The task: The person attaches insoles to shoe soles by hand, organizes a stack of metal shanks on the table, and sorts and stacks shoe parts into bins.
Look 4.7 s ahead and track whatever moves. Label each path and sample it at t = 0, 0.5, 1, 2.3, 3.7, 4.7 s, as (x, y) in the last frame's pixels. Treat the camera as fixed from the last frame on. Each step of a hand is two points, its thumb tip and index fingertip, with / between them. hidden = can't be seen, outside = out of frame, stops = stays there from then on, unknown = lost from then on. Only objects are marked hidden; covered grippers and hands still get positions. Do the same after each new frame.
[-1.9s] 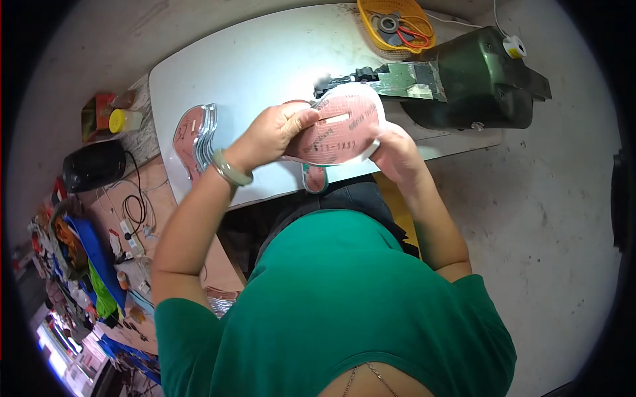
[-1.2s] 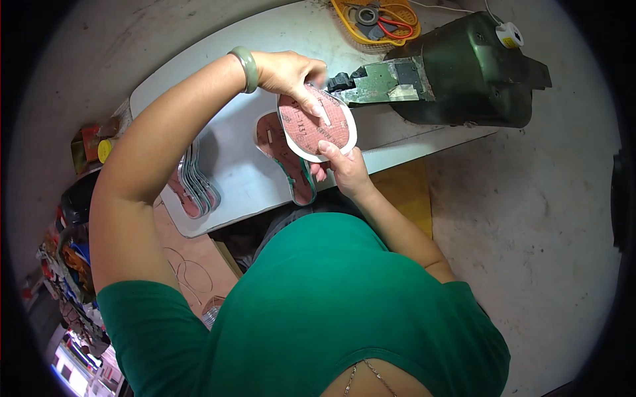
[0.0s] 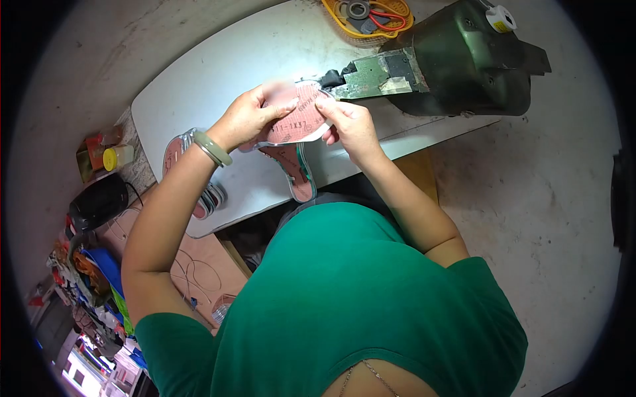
pink insole with silver edging: (292, 118) (298, 122) (309, 119) (232, 157) stops
pink insole with silver edging: (294, 166) (294, 166) (294, 166) (294, 166) (287, 148) (289, 143)
left hand: (295, 106)/(297, 90) (295, 107)/(290, 95) (301, 101)/(280, 95) (228, 169)/(213, 151) (278, 160)/(273, 159) (287, 163)/(285, 162)
right hand: (320, 103)/(316, 118) (318, 106)/(314, 121) (317, 135)/(310, 140) (241, 190)/(250, 186) (297, 157)/(304, 148) (295, 158)/(301, 150)

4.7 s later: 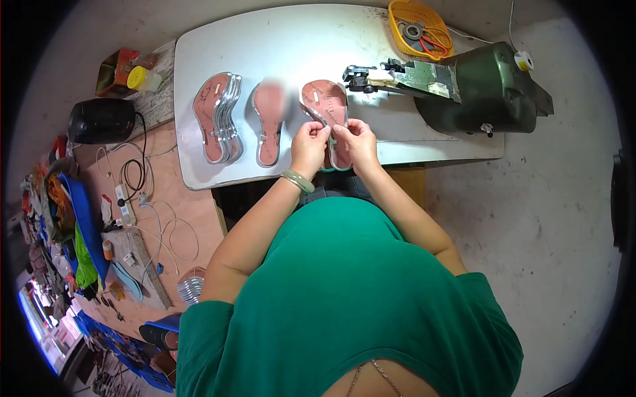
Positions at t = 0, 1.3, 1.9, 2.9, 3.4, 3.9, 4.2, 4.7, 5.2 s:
pink insole with silver edging: (331, 114) (376, 104) (374, 86) (360, 75) (365, 88) (368, 95) (373, 92) (371, 88) (355, 86)
left hand: (329, 127)/(325, 128) (355, 73)/(347, 86) (371, 83)/(373, 58) (364, 68)/(370, 63) (368, 76)/(364, 63) (371, 79)/(357, 65) (377, 79)/(358, 68) (367, 63)/(338, 59) (349, 52)/(346, 58)
right hand: (336, 127)/(342, 123) (407, 113)/(385, 105) (376, 106)/(358, 114) (382, 80)/(369, 92) (386, 83)/(377, 95) (387, 94)/(379, 102) (377, 114)/(369, 112) (386, 98)/(376, 101) (363, 97)/(357, 103)

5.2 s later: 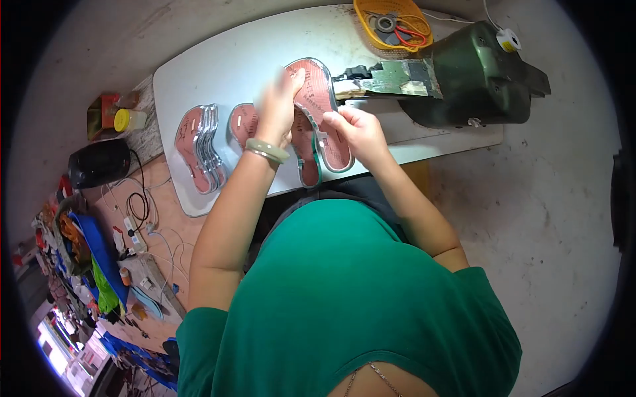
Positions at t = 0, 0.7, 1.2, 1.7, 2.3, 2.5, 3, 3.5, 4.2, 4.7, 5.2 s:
pink insole with silver edging: (318, 104) (267, 124) (237, 130) (241, 142) stops
pink insole with silver edging: (305, 149) (305, 149) (305, 149) (276, 147) (244, 176) (224, 194) (270, 167) (324, 104) (337, 83) (323, 82) (326, 97)
left hand: (303, 72)/(304, 76) (257, 118)/(257, 107) (249, 131)/(218, 126) (295, 144)/(290, 144) (253, 145)/(276, 135) (243, 146)/(276, 132) (272, 141)/(290, 136) (336, 92)/(327, 86) (335, 86)/(337, 73) (324, 80)/(333, 76) (326, 89)/(328, 79)
right hand: (326, 117)/(322, 123) (273, 151)/(287, 154) (308, 146)/(310, 141) (307, 139)/(314, 137) (288, 150)/(284, 152) (289, 159)/(283, 157) (301, 169)/(294, 157) (336, 140)/(322, 142) (343, 109)/(326, 117) (346, 93)/(333, 109) (343, 101)/(339, 115)

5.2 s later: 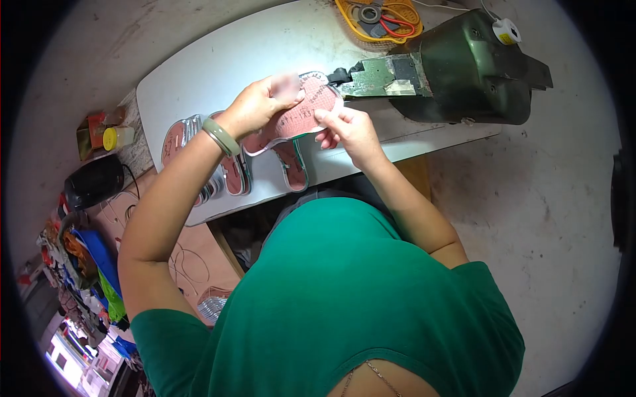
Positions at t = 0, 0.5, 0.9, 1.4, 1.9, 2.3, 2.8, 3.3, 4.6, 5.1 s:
pink insole with silver edging: (296, 114) (306, 122) (313, 114) (317, 112) (243, 131) (213, 149) (225, 161) stops
pink insole with silver edging: (291, 163) (291, 163) (291, 163) (291, 163) (291, 163) (291, 163) (268, 148) (268, 150) (232, 194) (262, 200)
left hand: (302, 99)/(304, 86) (304, 97)/(295, 83) (304, 90)/(285, 86) (297, 76)/(282, 85) (251, 132)/(224, 122) (226, 140)/(197, 135) (277, 153)/(271, 150) (275, 156)/(274, 154) (275, 182)/(248, 136) (291, 195)/(308, 186)
right hand: (321, 110)/(318, 124) (326, 112)/(322, 123) (324, 129)/(316, 131) (328, 109)/(317, 117) (256, 160)/(262, 157) (288, 160)/(288, 158) (290, 146)/(297, 139) (279, 149)/(286, 150) (261, 189)/(270, 184) (287, 175)/(295, 173)

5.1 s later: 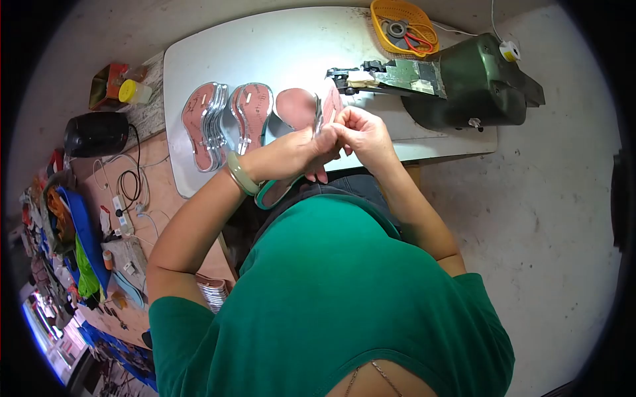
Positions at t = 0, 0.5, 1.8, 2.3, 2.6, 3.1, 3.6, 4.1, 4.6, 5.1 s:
pink insole with silver edging: (320, 129) (360, 102) (361, 49) (358, 63) (360, 71) (360, 89) (364, 87) (359, 89) (365, 102) (351, 107)
left hand: (338, 141)/(346, 144) (344, 99)/(335, 107) (348, 66)/(355, 62) (344, 75)/(348, 68) (349, 78)/(347, 66) (350, 83)/(337, 70) (351, 72)/(324, 64) (336, 70)/(338, 72) (357, 98)/(365, 94) (349, 96)/(358, 105)
right hand: (329, 130)/(336, 131) (372, 125)/(358, 124) (356, 84)/(345, 97) (368, 79)/(361, 92) (366, 83)/(361, 96) (360, 99)/(357, 109) (360, 108)/(354, 114) (358, 113)/(355, 122) (370, 106)/(365, 114) (364, 110)/(358, 116)

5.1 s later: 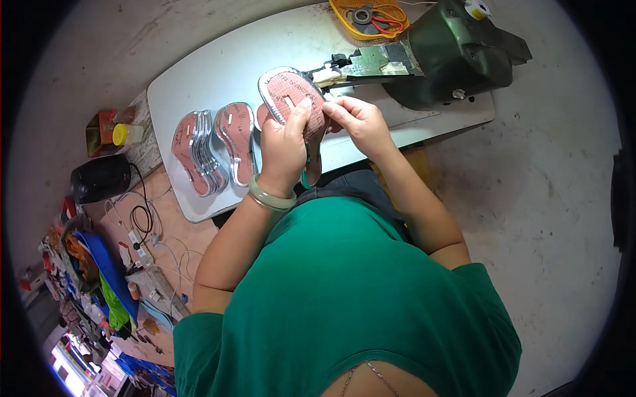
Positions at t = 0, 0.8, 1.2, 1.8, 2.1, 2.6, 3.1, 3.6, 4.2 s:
pink insole with silver edging: (302, 115) (296, 145) (284, 148) (282, 149) (274, 145) (230, 135) (227, 143) stops
pink insole with silver edging: (310, 127) (310, 127) (310, 127) (310, 127) (310, 127) (310, 127) (266, 135) (263, 139) (167, 177)
left hand: (304, 102)/(318, 108) (270, 121)/(287, 110) (256, 117)/(271, 107) (257, 121)/(272, 113) (252, 118)/(264, 112) (249, 143)/(213, 125) (274, 146)/(254, 134) (276, 138)/(279, 138) (230, 134)/(256, 121)
right hand: (329, 110)/(326, 117) (321, 114)/(291, 125) (308, 111)/(276, 124) (300, 131)/(281, 132) (283, 145)/(273, 139) (308, 149)/(301, 140) (297, 136)/(301, 126) (281, 136)/(282, 134) (273, 154)/(264, 139)

